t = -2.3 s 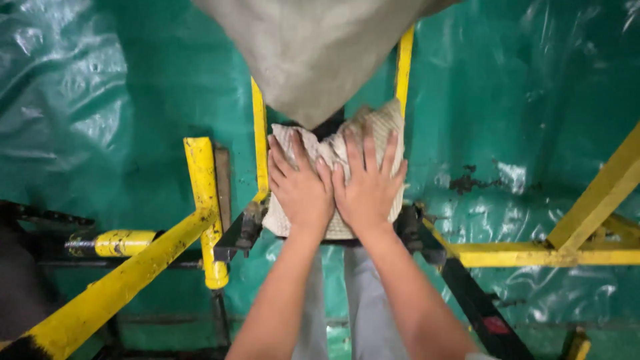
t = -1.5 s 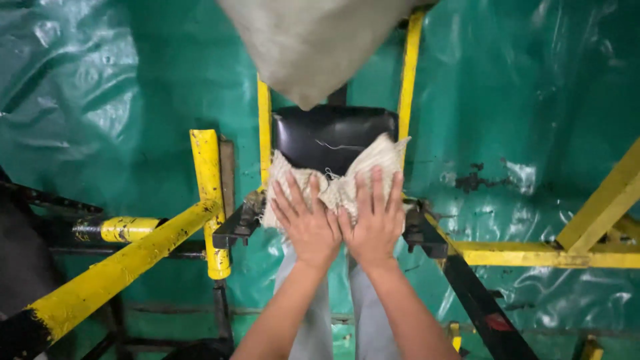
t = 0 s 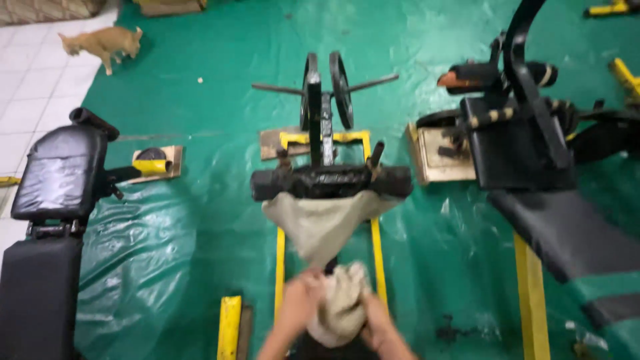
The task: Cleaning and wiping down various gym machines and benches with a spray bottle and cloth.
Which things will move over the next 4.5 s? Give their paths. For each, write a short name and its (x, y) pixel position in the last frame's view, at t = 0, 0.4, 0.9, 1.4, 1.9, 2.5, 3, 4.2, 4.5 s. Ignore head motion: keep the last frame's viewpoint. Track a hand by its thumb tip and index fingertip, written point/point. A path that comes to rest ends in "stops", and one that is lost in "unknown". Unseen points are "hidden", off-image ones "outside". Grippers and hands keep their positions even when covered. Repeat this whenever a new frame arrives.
cream knitted cleaning cloth: (338, 305) (368, 142) (373, 144) (377, 134) (377, 138) (377, 133) (353, 206) (402, 282) (429, 191)
long gray-green fabric cushion: (322, 225) (322, 225) (322, 225) (322, 225) (322, 225) (322, 225) (320, 234) (333, 245) (348, 180)
left hand: (323, 286)/(321, 272) (295, 147)/(272, 134) (295, 137)/(293, 151) (291, 135)/(292, 149) (290, 137)/(293, 152) (290, 131)/(294, 146) (300, 204)/(264, 206) (255, 245)/(232, 257) (267, 166)/(239, 166)
right hand: (362, 283)/(347, 283) (362, 137)/(377, 128) (369, 135)/(374, 137) (374, 129)/(379, 129) (373, 131)/(377, 135) (375, 128)/(380, 129) (330, 218)/(324, 194) (416, 264)/(419, 254) (436, 162)/(442, 169)

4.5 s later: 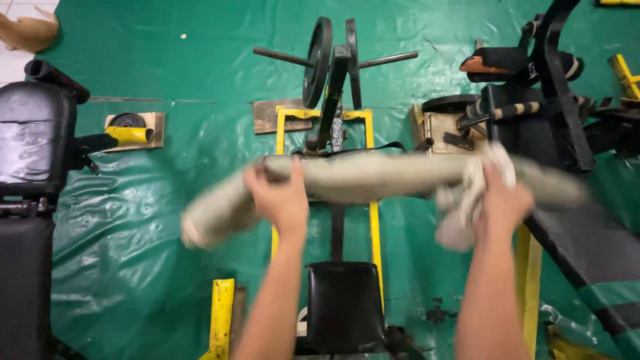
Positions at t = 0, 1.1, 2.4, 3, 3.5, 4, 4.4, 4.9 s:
cream knitted cleaning cloth: (472, 198) (355, 140) (367, 153) (359, 148) (368, 152) (243, 219) (269, 215) (286, 192)
long gray-green fabric cushion: (375, 176) (383, 141) (361, 146) (364, 147) (321, 149) (349, 161) (342, 157) (333, 161)
left hand: (299, 163)/(265, 160) (336, 110)/(319, 121) (272, 114)/(272, 121) (294, 105)/(300, 116) (211, 168)/(185, 148) (228, 234)/(217, 213) (240, 224)/(223, 207) (267, 224)/(224, 202)
right hand: (486, 167)/(489, 175) (334, 144)/(355, 120) (364, 164)/(368, 133) (360, 162)/(362, 130) (368, 166)/(369, 134) (272, 229)/(280, 191) (278, 226)/(289, 193) (290, 203)/(278, 182)

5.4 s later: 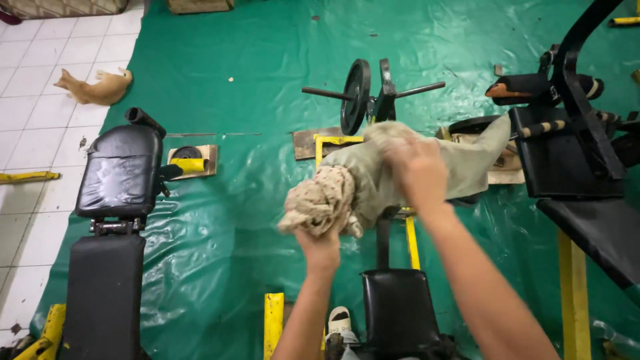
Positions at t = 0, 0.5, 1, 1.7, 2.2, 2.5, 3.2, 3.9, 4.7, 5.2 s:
cream knitted cleaning cloth: (392, 142) (409, 140) (351, 200) (414, 184) (387, 181) (405, 199) (350, 210) (387, 184) (379, 192) (346, 184)
long gray-green fabric cushion: (400, 172) (398, 181) (403, 178) (394, 178) (391, 174) (395, 175) (396, 183) (394, 184) (388, 179) (388, 174)
left hand: (346, 214)/(312, 196) (338, 223)/(296, 210) (331, 216)/(298, 204) (319, 205)/(291, 194) (318, 201)/(299, 194) (318, 200)/(297, 193) (322, 197)/(302, 189) (318, 193)/(293, 187) (305, 181)/(292, 171) (333, 191)/(318, 178)
right hand: (392, 163)/(388, 147) (401, 164)/(402, 148) (361, 206)/(360, 190) (408, 200)/(407, 186) (392, 209)/(398, 186) (398, 222)/(395, 200) (375, 219)/(376, 199) (389, 200)/(388, 186) (376, 204)/(372, 185) (362, 205)/(363, 182)

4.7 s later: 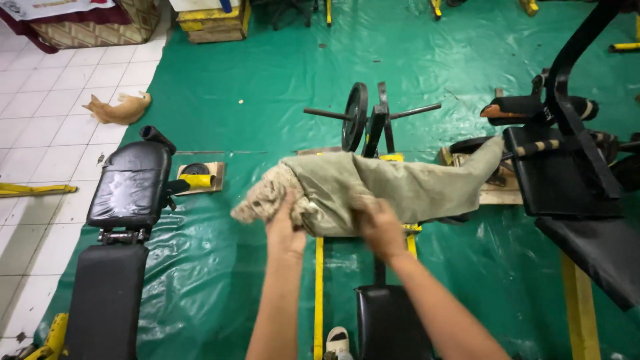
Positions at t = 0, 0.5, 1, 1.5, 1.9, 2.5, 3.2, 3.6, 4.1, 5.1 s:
cream knitted cleaning cloth: (360, 205) (328, 197) (469, 220) (411, 150) (473, 179) (506, 165) (481, 179) (473, 181) (481, 222) (372, 313)
long gray-green fabric cushion: (370, 192) (372, 188) (385, 180) (403, 187) (405, 193) (402, 186) (410, 186) (408, 187) (408, 184) (401, 184)
left hand: (289, 193)/(279, 184) (319, 204)/(306, 191) (313, 154)/(297, 162) (395, 168)/(394, 161) (409, 174)/(401, 168) (460, 173)/(458, 165) (465, 174)/(463, 169) (466, 169)/(460, 167) (460, 165)/(452, 163) (361, 298)/(361, 301)
right hand: (357, 216)/(353, 198) (343, 217)/(343, 195) (469, 219)/(474, 204) (415, 176)/(418, 157) (474, 193)/(472, 175) (492, 182)/(503, 164) (477, 189)/(475, 173) (473, 199)/(475, 182) (480, 201)/(479, 191) (376, 306)/(371, 290)

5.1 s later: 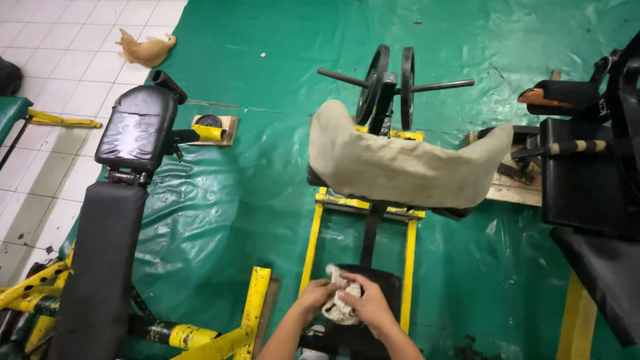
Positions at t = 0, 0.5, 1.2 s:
cream knitted cleaning cloth: (342, 298) (312, 267) (353, 319)
left hand: (337, 281)/(338, 283) (260, 248)/(261, 239) (346, 316)/(354, 305)
right hand: (342, 293)/(342, 276) (378, 302)/(387, 274) (356, 344)/(389, 297)

